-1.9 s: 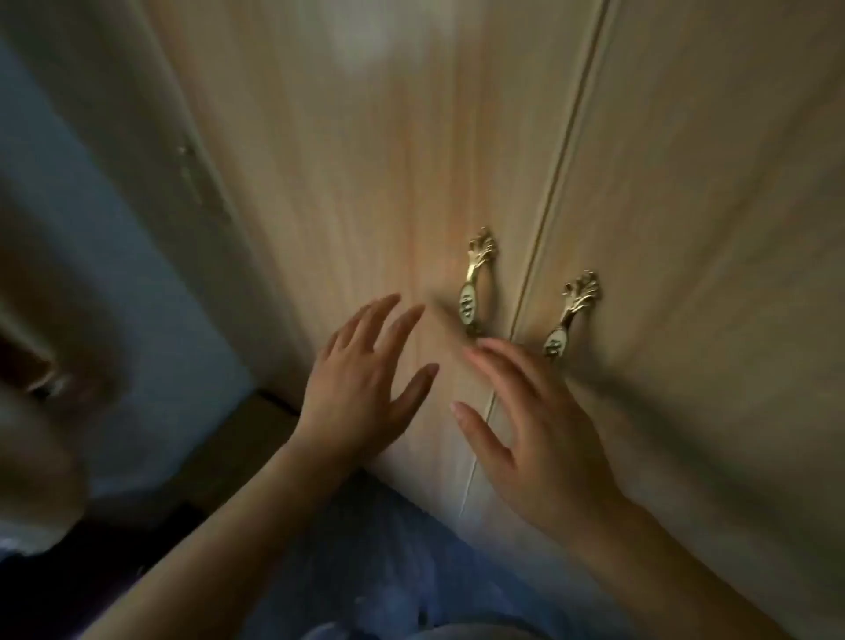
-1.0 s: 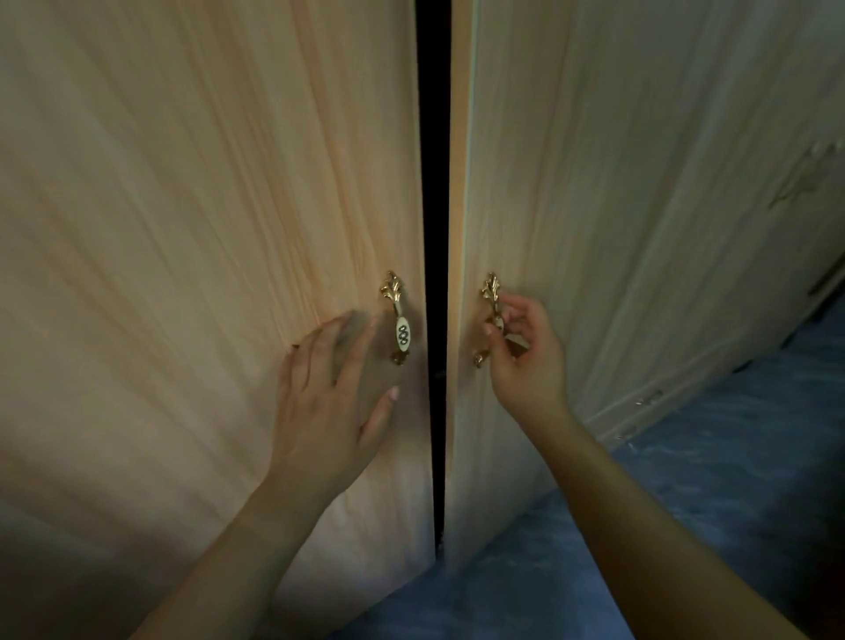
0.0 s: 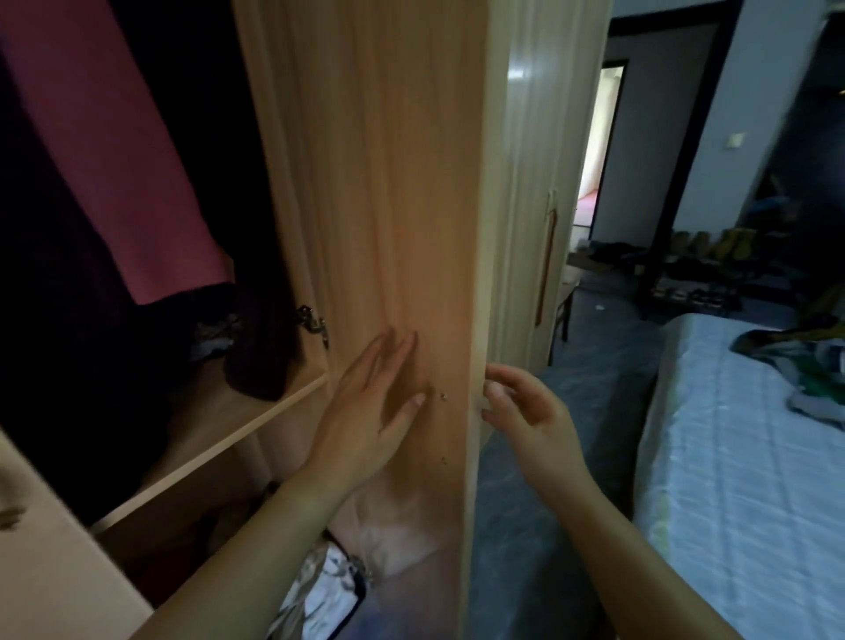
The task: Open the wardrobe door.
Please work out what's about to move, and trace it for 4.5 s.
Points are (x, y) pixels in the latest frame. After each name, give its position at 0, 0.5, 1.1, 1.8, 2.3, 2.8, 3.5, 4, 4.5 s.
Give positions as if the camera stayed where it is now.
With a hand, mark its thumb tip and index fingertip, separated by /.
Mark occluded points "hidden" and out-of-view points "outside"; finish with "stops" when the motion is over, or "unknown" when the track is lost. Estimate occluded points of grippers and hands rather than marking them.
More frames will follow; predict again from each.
light wooden wardrobe door with brass handle: (403, 264) (451, 211) (422, 245) (422, 245) hidden hidden hidden hidden hidden
light wooden wardrobe door with brass handle: (46, 561) (46, 561) (46, 561) (46, 561) outside outside hidden hidden hidden
left hand: (424, 395)/(414, 330) (502, 354)/(479, 299) (422, 382)/(414, 340) outside outside outside unknown
right hand: (481, 390)/(474, 368) (529, 334)/(552, 285) (461, 386)/(474, 341) outside outside outside unknown

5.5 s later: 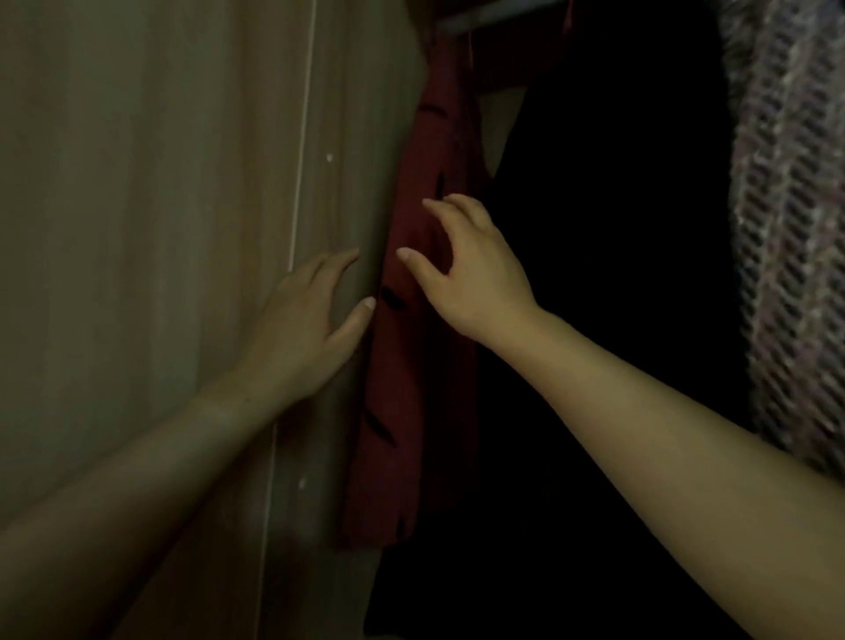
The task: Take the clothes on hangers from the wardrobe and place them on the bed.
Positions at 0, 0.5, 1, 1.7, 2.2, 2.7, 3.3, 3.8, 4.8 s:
red patterned jacket on orange hanger: (420, 330) (447, 278) (531, 227) (526, 189) (527, 160) (529, 200) (499, 421) outside hidden
left hand: (374, 298)/(355, 247) (423, 159)/(414, 140) (526, 127)/(523, 96) (484, 131)/(480, 110) (460, 114)/(457, 92) (477, 117)/(479, 92) (467, 301)/(469, 309) (426, 537)/(451, 524) unknown
right hand: (399, 245)/(425, 194) (487, 157)/(501, 89) (516, 86)/(517, 39) (513, 75)/(512, 67) outside (616, 65)/(603, 54) (571, 327)/(561, 309) (619, 613)/(600, 579) unknown

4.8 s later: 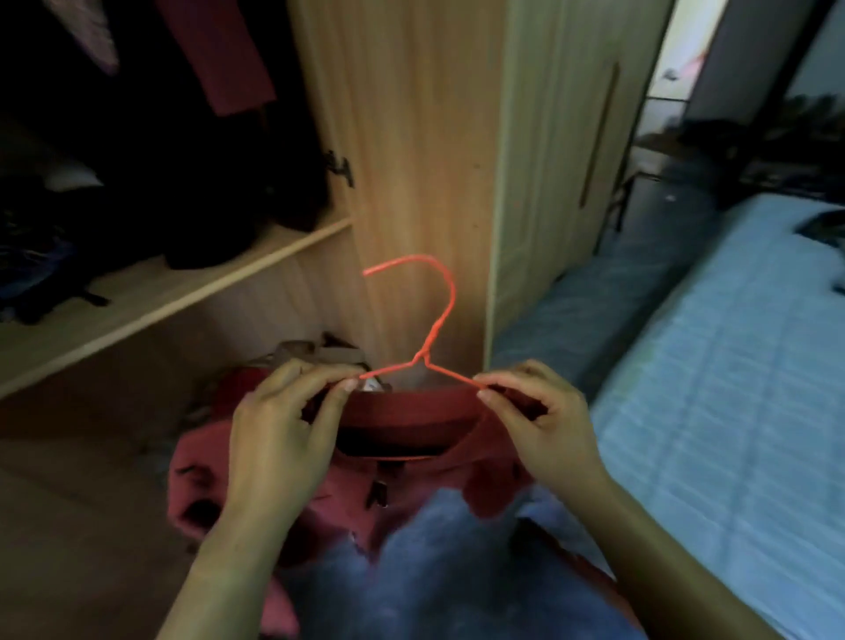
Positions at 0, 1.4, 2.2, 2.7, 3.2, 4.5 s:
red patterned jacket on orange hanger: (383, 495) (686, 519) (703, 500) stops
black garment on orange hanger: (178, 158) (178, 158) (178, 158) (178, 158) (178, 158) outside
left hand: (350, 383)/(362, 374) (793, 336)/(792, 332) (619, 386)/(581, 385) (216, 340)/(187, 335) outside outside
right hand: (481, 389)/(474, 377) outside (646, 398)/(636, 394) (244, 327)/(251, 314) outside outside

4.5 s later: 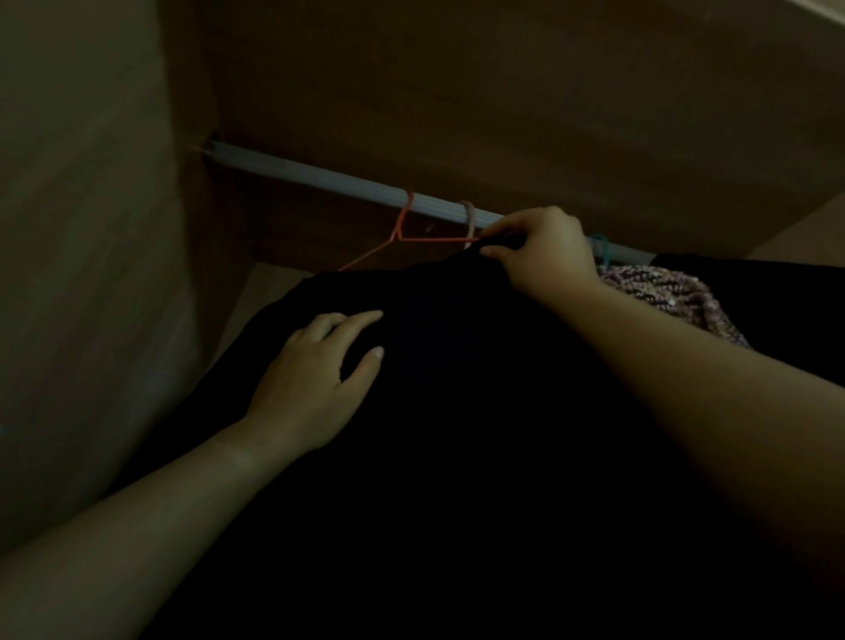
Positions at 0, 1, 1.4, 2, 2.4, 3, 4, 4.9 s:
left hand: (380, 346)/(387, 306) outside/(283, 565) unknown
right hand: (483, 244)/(474, 229) (587, 600)/(586, 589) unknown

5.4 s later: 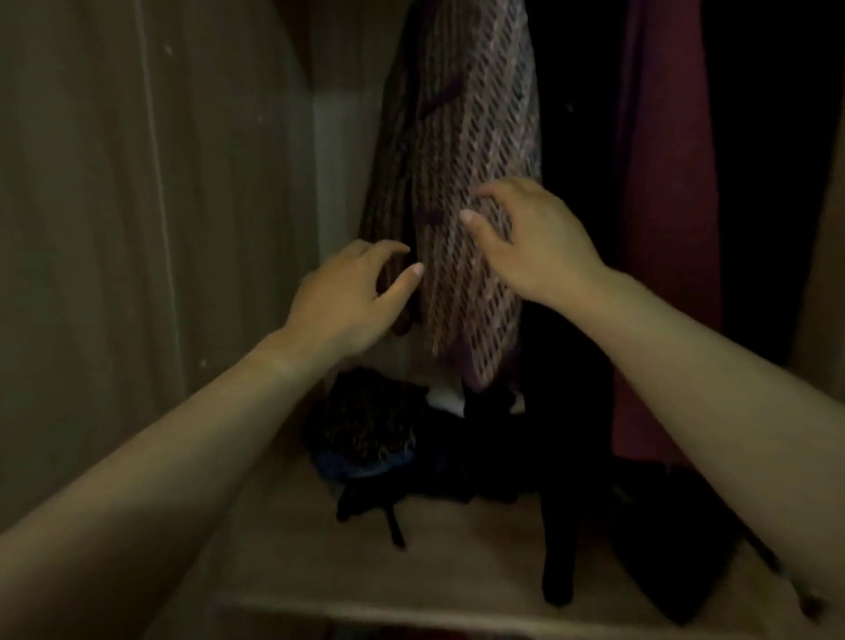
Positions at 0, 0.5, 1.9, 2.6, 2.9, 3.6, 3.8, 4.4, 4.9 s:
purple-trimmed tweed jacket on pale hanger: (456, 185) (467, 177) (443, 143) (429, 306) (402, 359) hidden hidden hidden hidden
left hand: (421, 268)/(409, 249) (418, 113)/(411, 107) (388, 34)/(380, 8) (393, 224)/(393, 218) (373, 230)/(375, 223) unknown
right hand: (465, 212)/(476, 191) (464, 30)/outside outside (478, 235)/(476, 216) (492, 235)/(492, 210) unknown

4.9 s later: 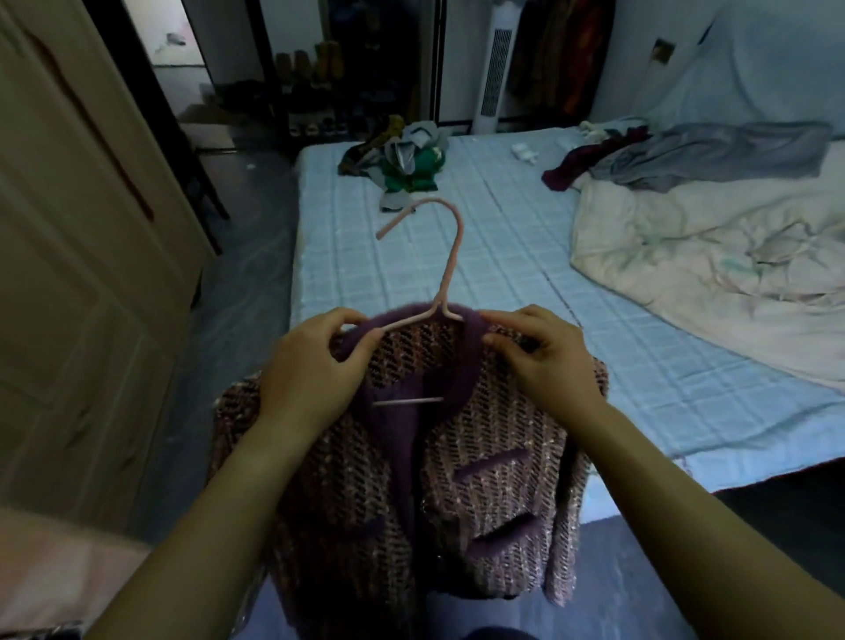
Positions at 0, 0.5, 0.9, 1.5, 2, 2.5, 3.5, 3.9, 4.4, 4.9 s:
purple-trimmed tweed jacket on pale hanger: (416, 482) (412, 459) (393, 444) stops
left hand: (380, 328)/(372, 326) (351, 315)/(341, 311) (269, 410)/(256, 408) unknown
right hand: (487, 334)/(480, 313) (405, 316)/(403, 300) (308, 393)/(311, 385) unknown

